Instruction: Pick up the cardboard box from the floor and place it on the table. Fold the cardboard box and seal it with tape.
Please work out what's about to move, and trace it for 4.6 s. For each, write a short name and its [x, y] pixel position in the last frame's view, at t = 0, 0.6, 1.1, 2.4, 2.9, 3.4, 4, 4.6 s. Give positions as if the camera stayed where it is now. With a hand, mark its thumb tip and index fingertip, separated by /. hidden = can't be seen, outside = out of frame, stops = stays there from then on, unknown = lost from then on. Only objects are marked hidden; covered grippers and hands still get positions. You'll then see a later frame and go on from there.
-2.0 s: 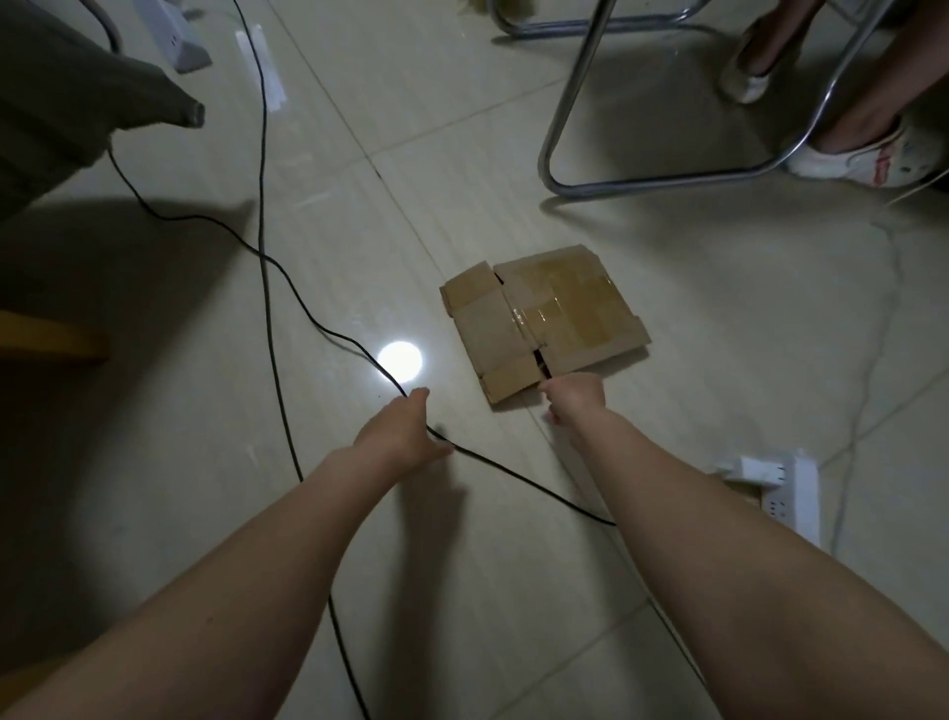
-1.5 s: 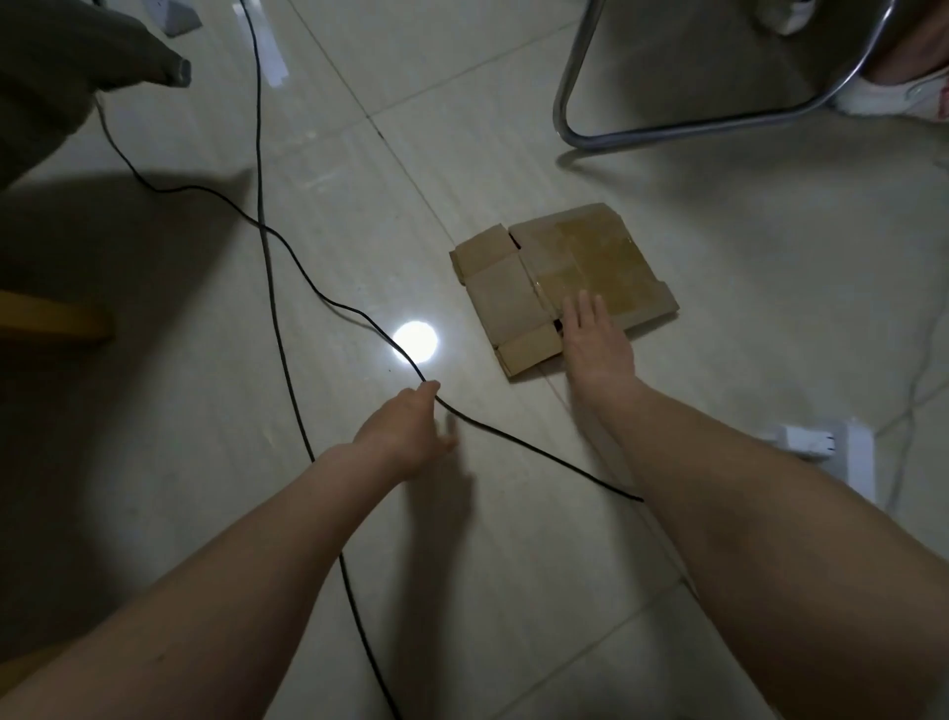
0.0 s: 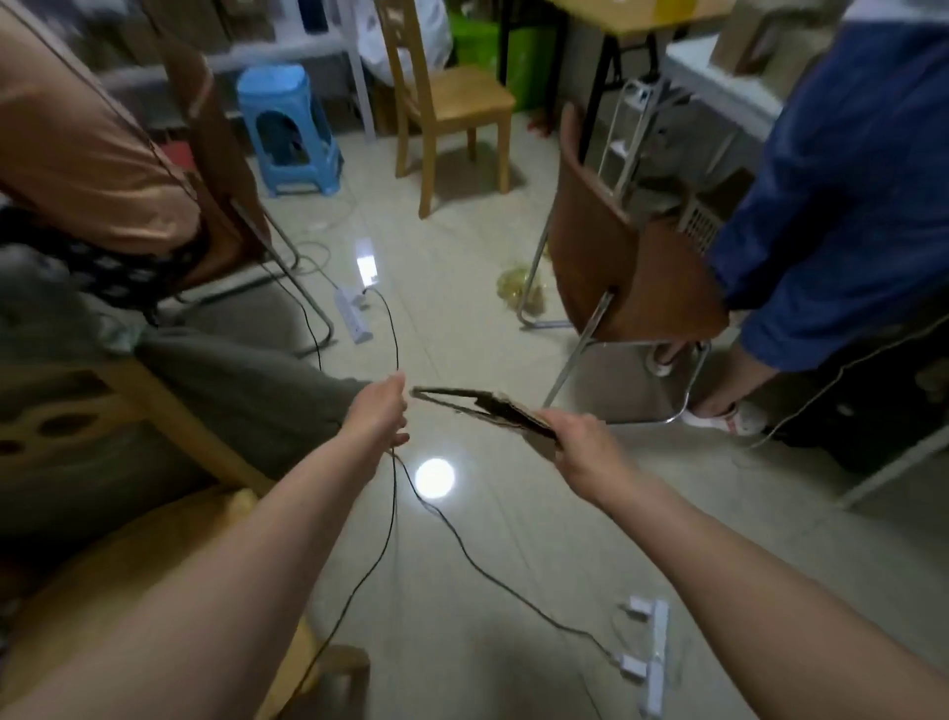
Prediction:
small brown cardboard box: [486, 411] [576, 174] [446, 20] outside outside outside outside outside
left hand: [399, 378]/[402, 395] [448, 108]/[473, 96] [350, 18]/outside outside outside outside outside outside
right hand: [556, 440]/[531, 428] [713, 138]/[678, 150] outside/[546, 1] outside outside outside outside outside

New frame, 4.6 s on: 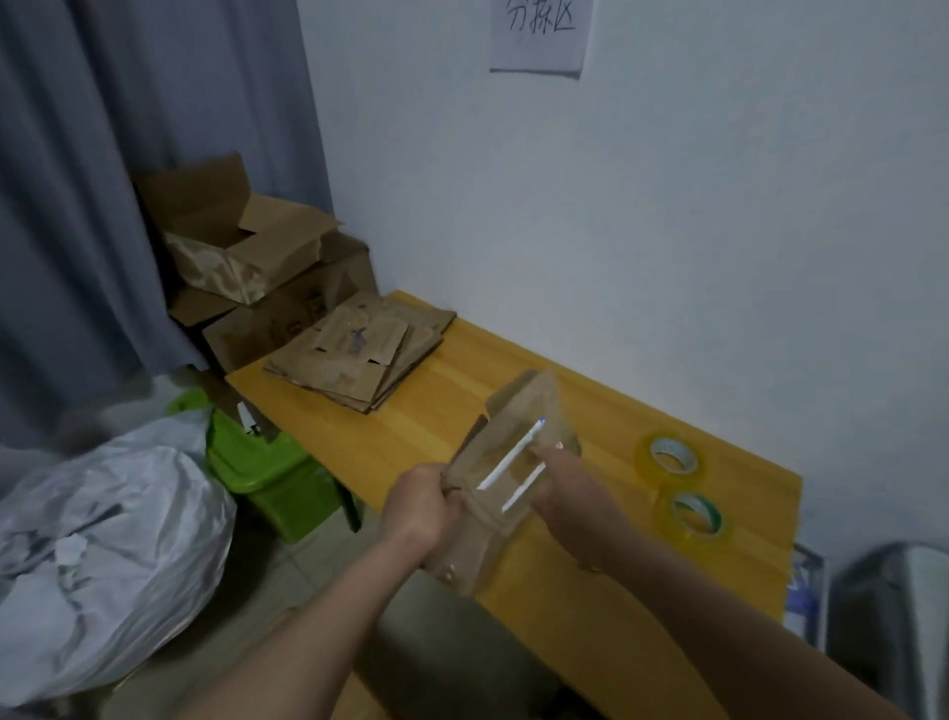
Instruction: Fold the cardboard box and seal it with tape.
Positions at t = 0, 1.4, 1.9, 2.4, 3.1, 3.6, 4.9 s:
small brown cardboard box: [501, 475] [514, 357] [517, 375] [475, 422] [461, 426] [472, 416] [482, 436]
left hand: [456, 487]/[465, 493] [521, 359]/[529, 352] [518, 356]/[527, 370] [489, 416]/[499, 402] [459, 416]/[461, 415] [465, 384]/[467, 391] [461, 410]/[475, 396]
right hand: [534, 493]/[526, 451] [516, 353]/[529, 345] [520, 356]/[540, 359] [488, 399]/[516, 398] [496, 413]/[513, 396] [499, 391]/[507, 374] [515, 424]/[528, 418]

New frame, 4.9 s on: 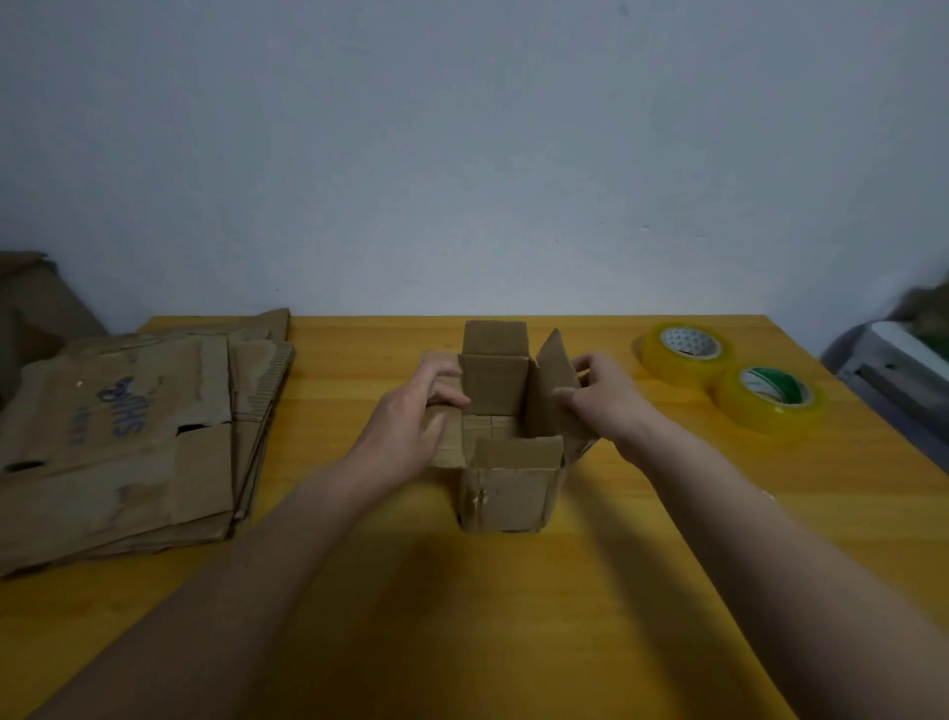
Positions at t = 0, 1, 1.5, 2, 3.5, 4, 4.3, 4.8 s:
small brown cardboard box: [507, 438] [505, 444] [509, 452] [513, 445] [502, 464] [510, 451] [505, 449] [501, 449]
yellowish tape roll with green core: [768, 398] [768, 398] [768, 398] [768, 398] [768, 398] [768, 398] [771, 398] [747, 400]
left hand: [446, 414]/[464, 375] [504, 456]/[472, 361] [507, 453]/[465, 371] [540, 489]/[496, 382] [595, 490]/[567, 402] [649, 451]/[618, 389] [648, 429]/[614, 390] [643, 426]/[606, 381]
right hand: [553, 386]/[561, 369] [515, 440]/[516, 357] [480, 438]/[495, 375] [497, 401]/[508, 320] [582, 406]/[568, 394] [696, 420]/[694, 395] [722, 406]/[738, 390] [752, 412]/[748, 390]

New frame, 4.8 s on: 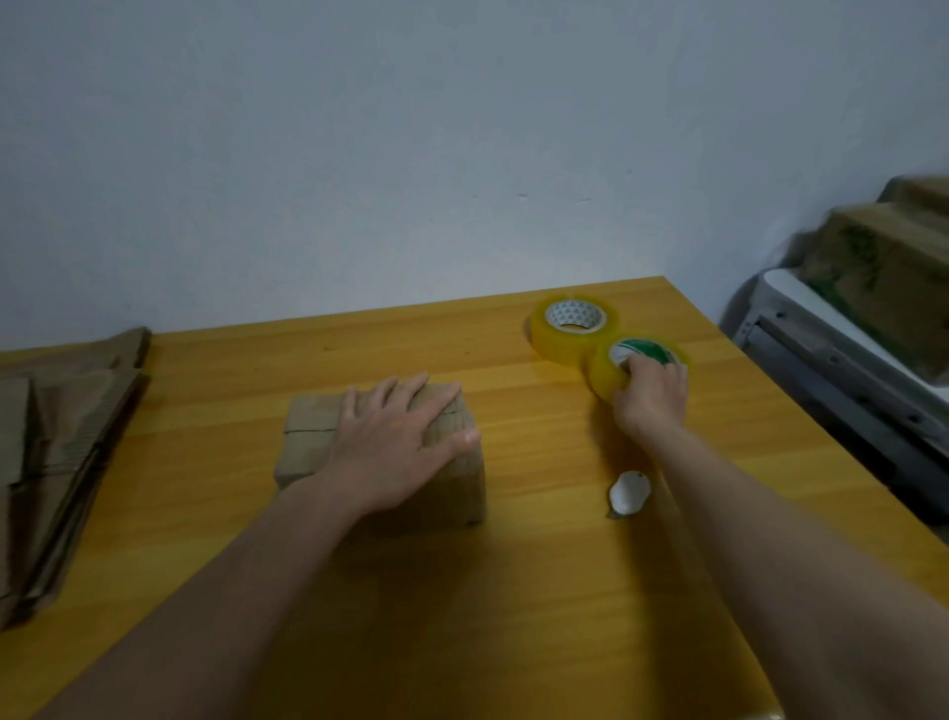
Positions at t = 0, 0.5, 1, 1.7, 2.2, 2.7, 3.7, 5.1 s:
small brown cardboard box: [383, 457] [410, 463] [417, 463] [417, 463] [417, 463] [417, 463] [392, 479] [396, 459]
yellowish tape roll with green core: [638, 370] [478, 339] [410, 357] [422, 334] [373, 363] [360, 365] [359, 365] [543, 356]
left hand: [477, 429]/[457, 377] [434, 406]/[412, 340] [360, 376]/[348, 387] [343, 372]/[340, 382] [268, 429]/[268, 434] [269, 428]/[282, 432] [344, 445]/[320, 379] [417, 466]/[360, 369]
right hand: [629, 386]/[628, 361] [477, 393]/[476, 345] [444, 400]/[405, 335] [445, 350]/[492, 332] [405, 361]/[419, 326] [381, 376]/[398, 323] [374, 377]/[398, 344] [572, 346]/[567, 315]

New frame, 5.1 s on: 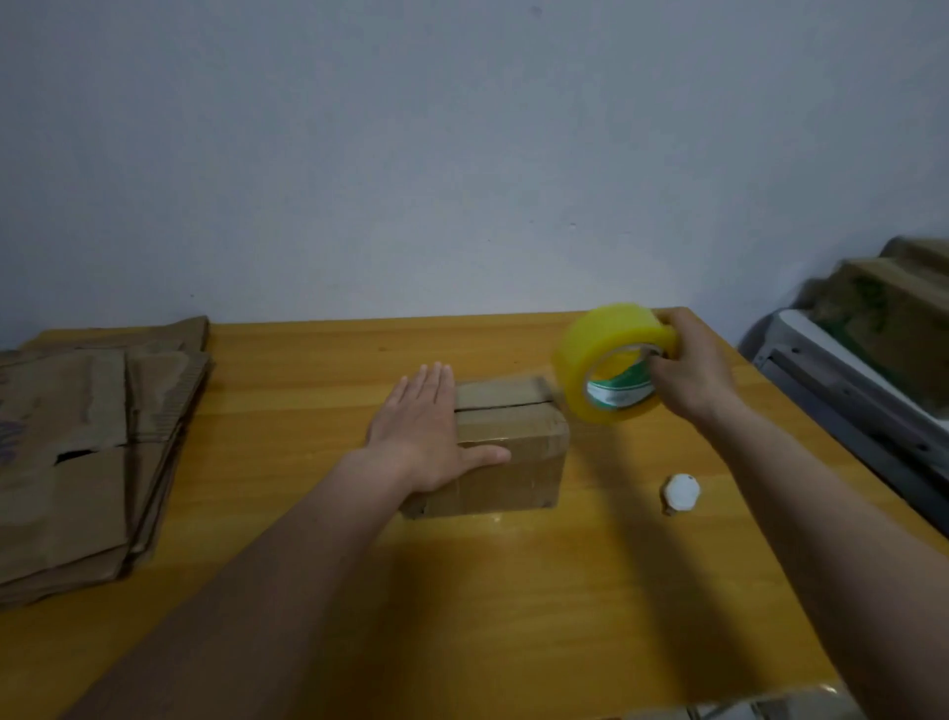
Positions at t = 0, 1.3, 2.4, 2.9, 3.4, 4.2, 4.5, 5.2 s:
small brown cardboard box: [482, 445] [446, 399] [453, 386] [441, 390] stops
yellowish tape roll with green core: [612, 364] [497, 541] [492, 539] [490, 537] [490, 531] stops
small white box cutter: [681, 493] [681, 493] [577, 469] [477, 390] [489, 421] [480, 426] [471, 431] [546, 480]
left hand: [509, 451]/[449, 363] [443, 393]/[466, 378] [502, 462]/[470, 384] [483, 428]/[390, 421] [470, 448]/[426, 444] [466, 455]/[423, 412] [460, 452]/[407, 373] [461, 458]/[447, 380]
right hand: [645, 355]/[639, 329] [482, 465]/[501, 513] [581, 490]/[585, 484] [478, 395]/[484, 400] [500, 415]/[477, 398] [481, 428]/[469, 410] [471, 439]/[462, 423] [543, 473]/[543, 468]

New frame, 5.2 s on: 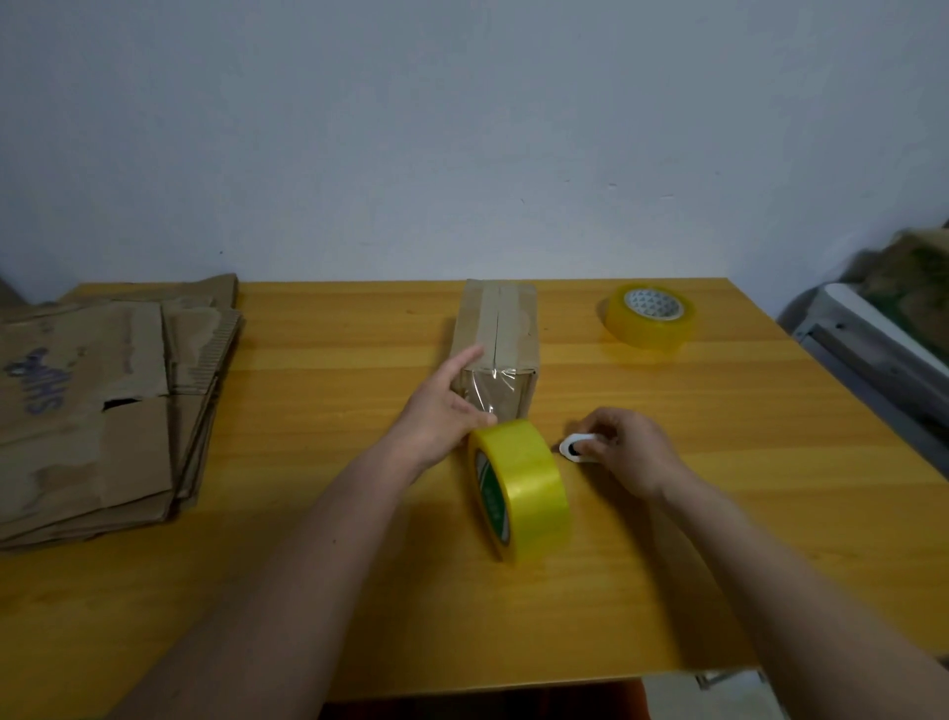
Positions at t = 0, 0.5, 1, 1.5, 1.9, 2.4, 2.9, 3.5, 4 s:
small brown cardboard box: [495, 349] [491, 348] [485, 346] [488, 349] [478, 370] [459, 414] [469, 419] [476, 415] [473, 412]
yellowish tape roll with green core: [519, 487] [518, 486] [516, 483] [508, 480] [406, 438] [350, 395] stops
left hand: [494, 421]/[481, 343] [489, 422]/[452, 340] [490, 421]/[452, 352] [458, 427]/[444, 399] [403, 362]/[401, 368] [323, 334]/[338, 328] [487, 426]/[422, 347] [490, 429]/[427, 358] [468, 407]/[399, 365]
right hand: [576, 440]/[576, 435] [493, 383]/[488, 341] [474, 375]/[485, 343] [488, 391]/[491, 345] [485, 409]/[477, 335] [471, 463]/[465, 371] [469, 425]/[456, 395] [431, 341]/[448, 328] [458, 389]/[455, 345]

